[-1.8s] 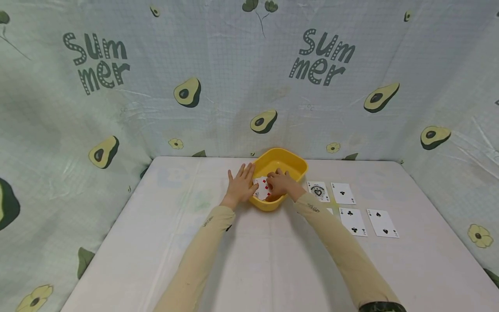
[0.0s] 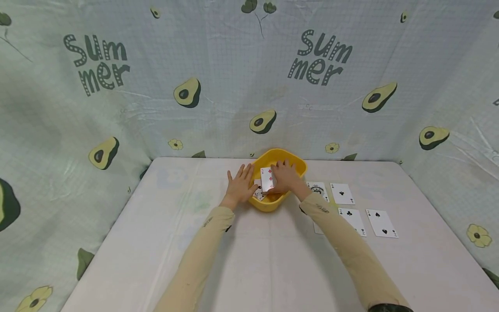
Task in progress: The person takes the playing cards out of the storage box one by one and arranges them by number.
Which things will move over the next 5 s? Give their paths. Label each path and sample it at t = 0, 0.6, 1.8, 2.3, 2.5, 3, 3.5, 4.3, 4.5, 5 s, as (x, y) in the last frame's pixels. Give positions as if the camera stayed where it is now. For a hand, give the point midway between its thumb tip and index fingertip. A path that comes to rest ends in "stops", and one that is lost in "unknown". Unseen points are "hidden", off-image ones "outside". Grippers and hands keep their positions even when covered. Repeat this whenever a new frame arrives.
three of diamonds playing card: (269, 179) (277, 176) (304, 204) (318, 218) (323, 225) (329, 243) (332, 254) stops
right hand: (265, 179) (273, 176) (299, 203) (313, 218) (318, 226) (324, 244) (326, 255) (325, 257) (326, 257) (319, 235)

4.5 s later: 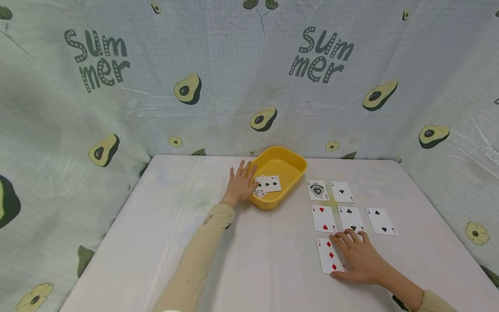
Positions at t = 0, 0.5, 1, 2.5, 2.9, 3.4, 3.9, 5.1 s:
right hand: (326, 255) (319, 233) (307, 210) (265, 182) (263, 183) (261, 187) (260, 186) (265, 186)

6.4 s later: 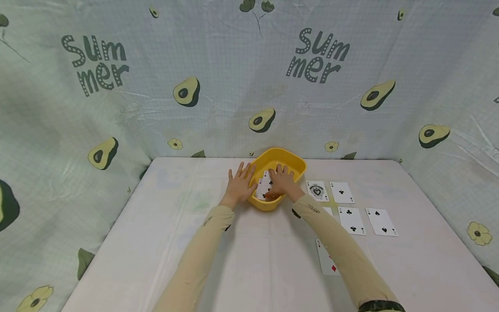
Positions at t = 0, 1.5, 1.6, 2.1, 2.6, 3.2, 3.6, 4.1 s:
three of spades playing card: (268, 183) (274, 172) (275, 172) (289, 175) (303, 186) (320, 204) (333, 219) (346, 237)
right hand: (263, 182) (270, 172) (271, 172) (285, 175) (300, 186) (317, 205) (330, 220) (343, 237)

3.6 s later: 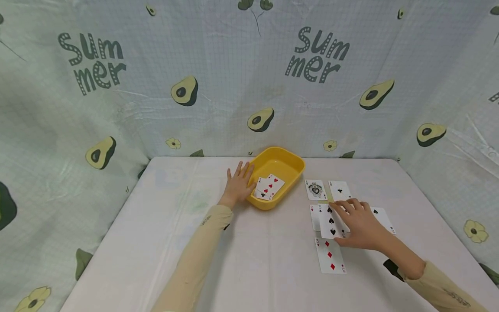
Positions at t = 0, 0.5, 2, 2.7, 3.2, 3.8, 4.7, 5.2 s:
three of spades playing card: (331, 221) (344, 239) (361, 255) stops
right hand: (328, 221) (341, 239) (357, 259) (356, 257) (339, 233) (321, 216) (285, 187) (272, 182)

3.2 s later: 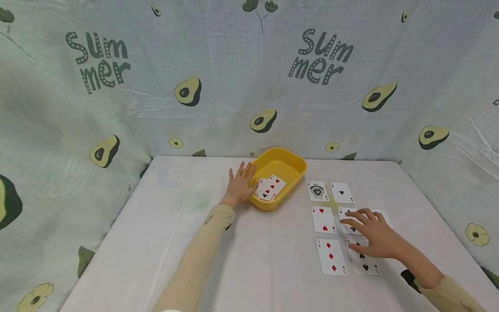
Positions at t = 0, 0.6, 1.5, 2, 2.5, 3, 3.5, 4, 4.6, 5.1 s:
three of hearts playing card: (272, 187) (272, 187) (272, 187) (272, 187) (270, 190) (268, 190) (268, 188) (269, 186) (272, 179) (278, 174)
right hand: (341, 234) (323, 217) (287, 188) (274, 183) (267, 184) (266, 188) (266, 190) (267, 187) (270, 180) (274, 174)

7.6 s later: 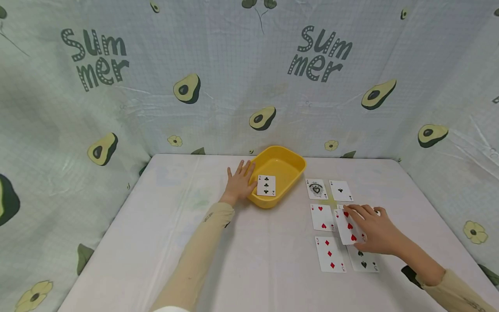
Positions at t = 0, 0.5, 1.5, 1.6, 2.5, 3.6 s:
three of hearts playing card: (350, 226) (375, 242) (392, 255) stops
right hand: (345, 226) (370, 241) (389, 257) (388, 257) (387, 256) (339, 208)

